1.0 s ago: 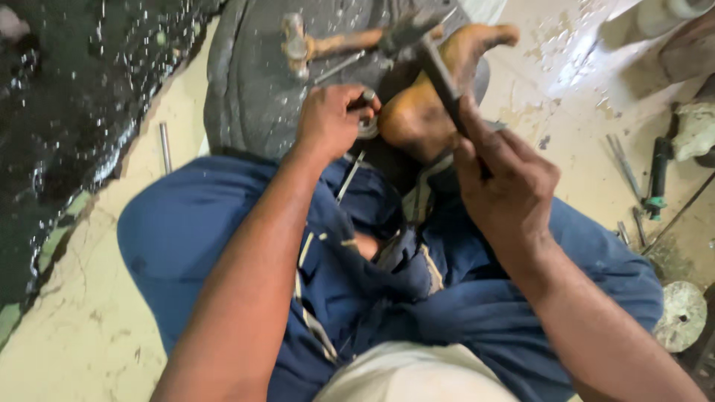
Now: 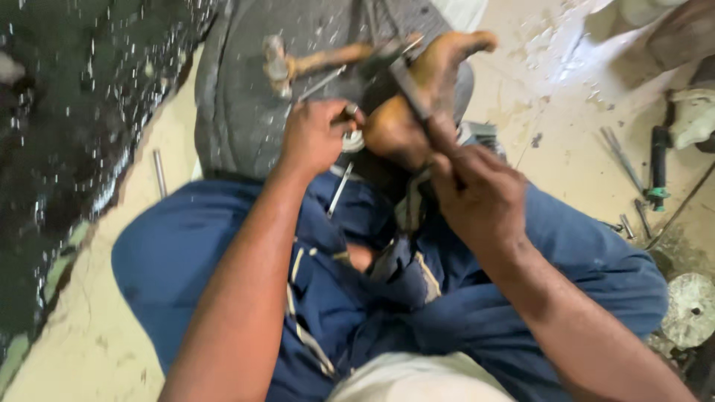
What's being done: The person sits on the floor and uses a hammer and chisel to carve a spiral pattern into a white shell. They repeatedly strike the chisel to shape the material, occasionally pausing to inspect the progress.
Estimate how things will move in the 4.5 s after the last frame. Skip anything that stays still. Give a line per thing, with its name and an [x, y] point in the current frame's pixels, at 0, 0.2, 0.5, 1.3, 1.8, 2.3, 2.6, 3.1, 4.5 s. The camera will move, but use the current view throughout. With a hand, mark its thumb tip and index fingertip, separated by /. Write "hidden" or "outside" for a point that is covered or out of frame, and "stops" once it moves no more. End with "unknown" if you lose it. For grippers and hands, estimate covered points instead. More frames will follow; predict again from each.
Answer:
right hand: [430, 158]/[427, 124] [430, 164]/[428, 127] [442, 167]/[448, 131] [424, 185]/[426, 153] [423, 186]/[418, 157] [426, 180]/[428, 149] [420, 180]/[423, 147] [422, 175]/[423, 140] [417, 164]/[412, 129]

